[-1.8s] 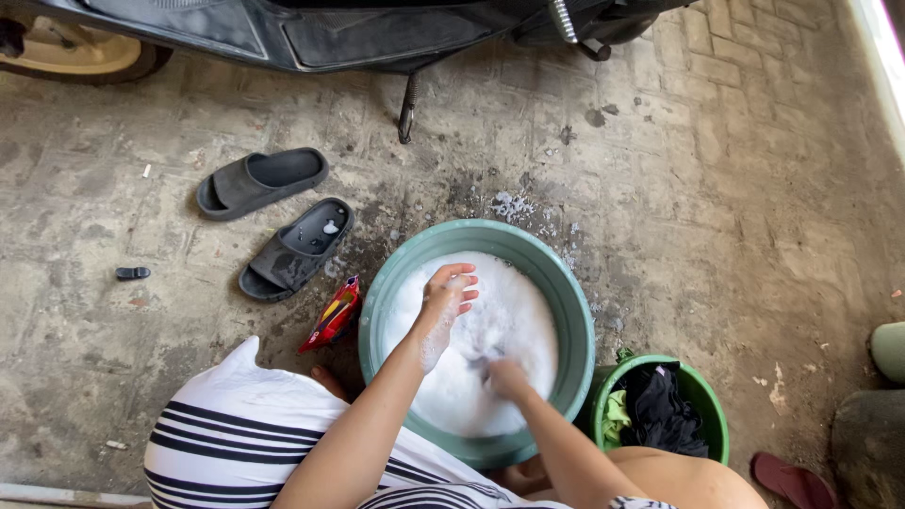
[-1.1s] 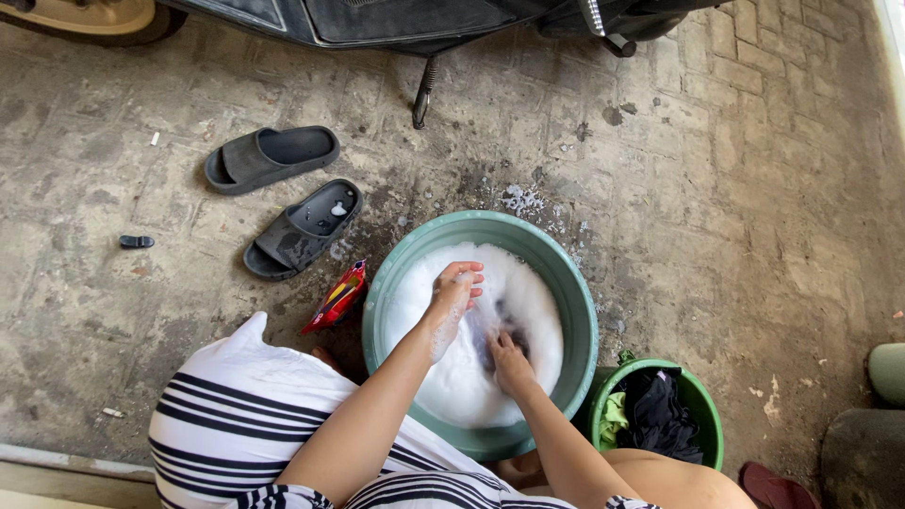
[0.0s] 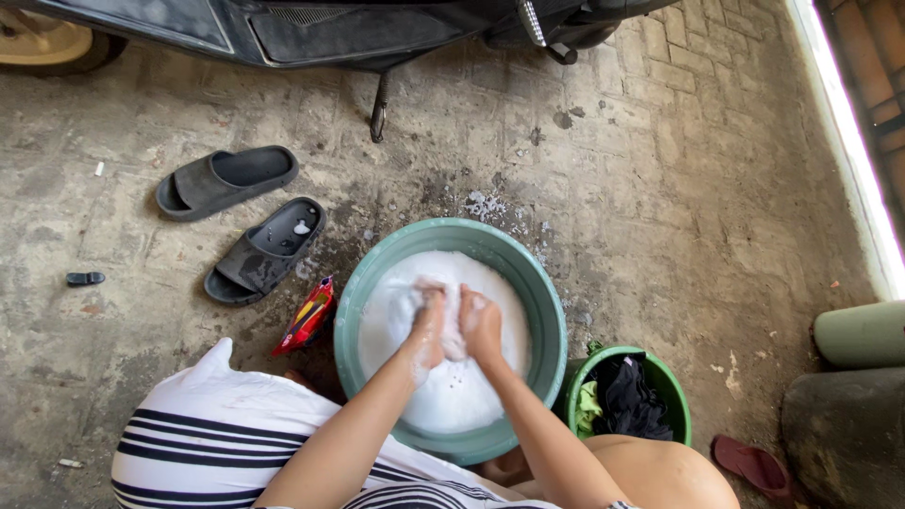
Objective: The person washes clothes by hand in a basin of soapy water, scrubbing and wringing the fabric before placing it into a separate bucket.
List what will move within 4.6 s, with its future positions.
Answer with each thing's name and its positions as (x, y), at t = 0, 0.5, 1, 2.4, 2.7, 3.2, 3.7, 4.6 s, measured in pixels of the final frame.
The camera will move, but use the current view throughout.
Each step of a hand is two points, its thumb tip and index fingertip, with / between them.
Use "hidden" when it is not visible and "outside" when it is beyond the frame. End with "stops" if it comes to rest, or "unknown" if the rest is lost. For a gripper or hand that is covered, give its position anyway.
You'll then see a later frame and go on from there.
pale pink garment: (450, 320) (467, 305) hidden (445, 303) (445, 311) (444, 327) (424, 311) hidden
left hand: (442, 292)/(459, 301) (467, 301)/(474, 302) (442, 295)/(433, 285) (454, 287)/(442, 283) (441, 301)/(430, 292) (424, 275)/(442, 282) (410, 283)/(425, 296) (446, 303)/(446, 293)
right hand: (452, 305)/(452, 308) (469, 288)/(462, 274) (468, 367)/(461, 361) (470, 292)/(477, 294) (462, 363)/(451, 350) (425, 303)/(436, 311) (434, 308)/(436, 315) (469, 354)/(456, 334)

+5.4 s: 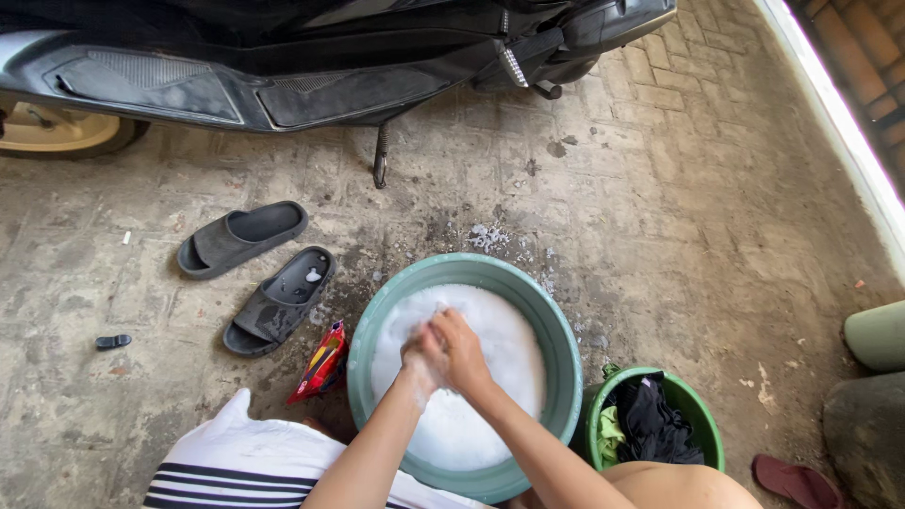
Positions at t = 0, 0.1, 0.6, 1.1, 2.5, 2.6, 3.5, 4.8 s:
pale pink garment: (434, 351) (451, 365) (447, 354) (476, 362) (464, 348) (456, 341) (466, 362) (442, 339)
left hand: (433, 324)/(450, 324) (432, 331)/(448, 333) (425, 315)/(445, 318) (448, 334)/(447, 332) (443, 319)/(466, 326) (446, 318)/(461, 320) (445, 337)/(443, 344) (441, 327)/(442, 330)
right hand: (427, 347)/(430, 331) (435, 335)/(439, 331) (448, 326)/(445, 321) (488, 396)/(476, 374) (475, 318)/(470, 324) (480, 309)/(470, 321) (476, 356)/(475, 339) (469, 363)/(468, 345)

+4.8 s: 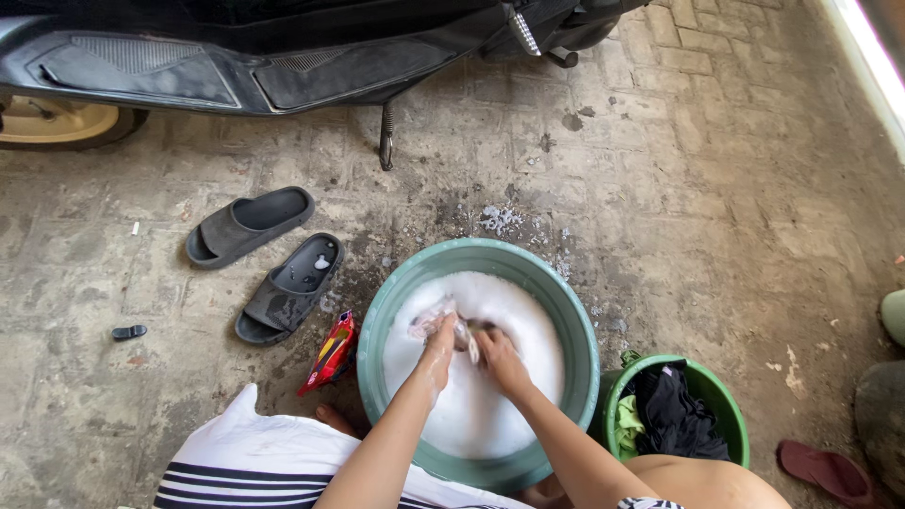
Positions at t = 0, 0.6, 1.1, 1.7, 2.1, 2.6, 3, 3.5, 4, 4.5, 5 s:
pale pink garment: (452, 329) (471, 351) (458, 331) (488, 336) (478, 353) (476, 326) (462, 349) (478, 342) (472, 313) (468, 323) (463, 334)
left hand: (451, 317)/(453, 320) (455, 319)/(468, 330) (442, 309)/(463, 319) (496, 337)/(496, 319) (459, 331)/(458, 314) (459, 316)/(475, 329) (447, 317)/(465, 305) (456, 305)/(479, 310) (449, 299)/(466, 301) (469, 333)/(465, 324) (460, 310)/(477, 325)
right hand: (480, 354)/(479, 335) (466, 319)/(463, 333) (447, 346)/(453, 346) (505, 302)/(479, 301) (483, 357)/(482, 341) (470, 322)/(466, 315) (459, 326)/(462, 325) (486, 313)/(490, 310) (468, 328)/(466, 300) (477, 383)/(473, 372) (456, 356)/(458, 336)

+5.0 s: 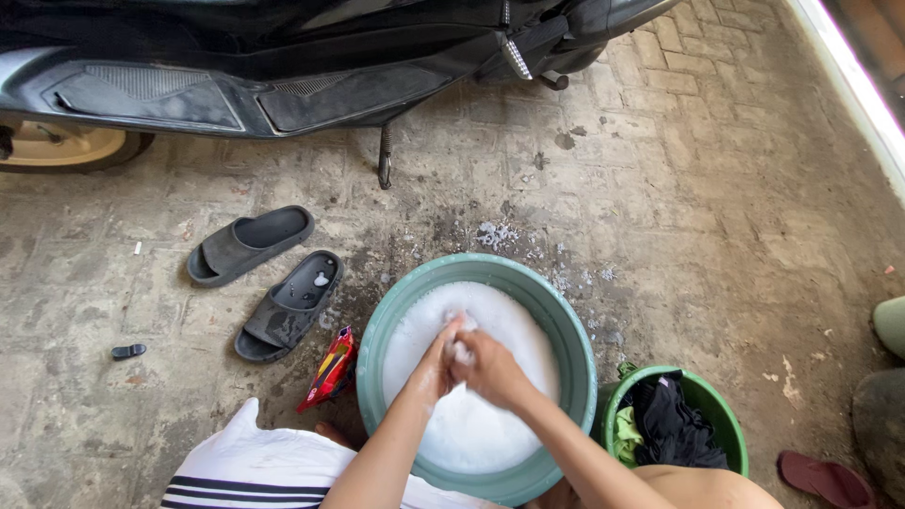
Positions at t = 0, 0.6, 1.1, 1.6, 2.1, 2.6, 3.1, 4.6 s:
pale pink garment: (461, 342) (509, 363) (517, 351) (509, 356) (513, 306) (534, 318) (508, 322) (474, 317)
left hand: (457, 319)/(474, 334) (522, 344)/(530, 349) (531, 360)/(533, 361) (516, 384)/(513, 383) (486, 300)/(495, 298) (508, 309)/(510, 293) (480, 286)/(488, 295) (453, 300)/(471, 289)
right hand: (454, 364)/(456, 344) (522, 328)/(522, 323) (516, 310)/(503, 288) (494, 312)/(499, 339) (555, 276)/(532, 267) (595, 269)/(570, 286) (557, 280)/(531, 277) (521, 297)/(506, 291)

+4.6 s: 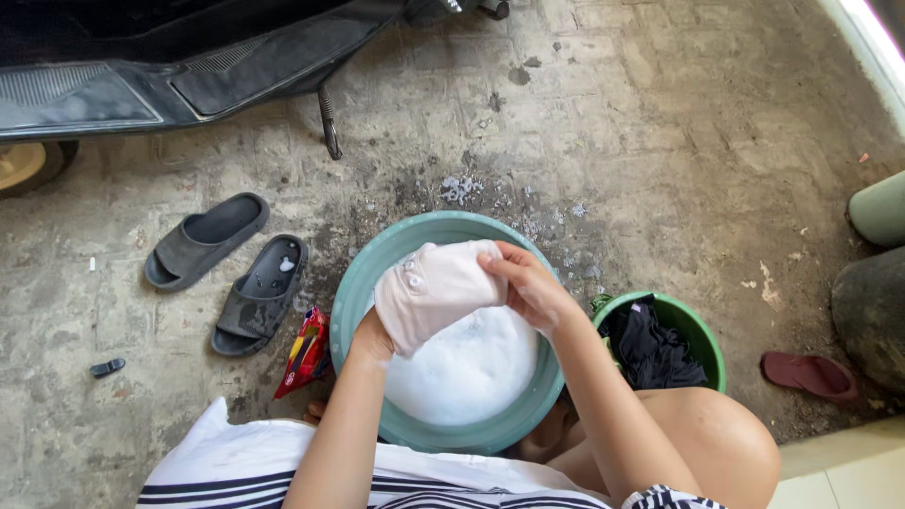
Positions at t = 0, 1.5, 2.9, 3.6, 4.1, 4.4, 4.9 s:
pale pink garment: (436, 290) (425, 298) (435, 288) (464, 340) (466, 340) (447, 302) (439, 302)
left hand: (411, 276)/(432, 261) (401, 268)/(439, 263) (418, 260)/(448, 257) (447, 292)/(466, 299) (451, 292)/(470, 295) (426, 279)/(424, 278) (443, 278)/(443, 289)
right hand: (478, 262)/(466, 257) (473, 330)/(473, 322) (450, 285)/(462, 255) (460, 281)/(460, 285) (471, 270)/(480, 279) (469, 304)/(477, 298) (454, 316)/(449, 260)

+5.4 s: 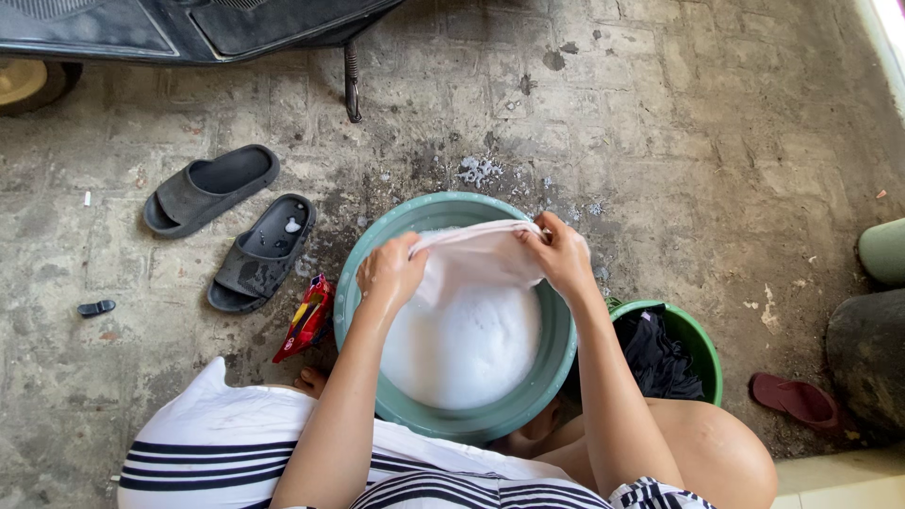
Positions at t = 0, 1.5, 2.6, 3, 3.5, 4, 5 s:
pale pink garment: (474, 257) (471, 283) (461, 304) (467, 292) (496, 285) (514, 296) (514, 292)
left hand: (431, 255)/(426, 249) (451, 272)/(471, 275) (433, 271)/(430, 268) (448, 263)/(472, 294) (483, 264)/(507, 287) (534, 305)/(540, 313) (538, 329)/(526, 318)
right hand: (516, 232)/(530, 237) (481, 277)/(481, 263) (478, 342)/(473, 327) (466, 270)/(458, 278) (527, 226)/(512, 234) (501, 238)/(489, 241) (514, 248)/(510, 265)

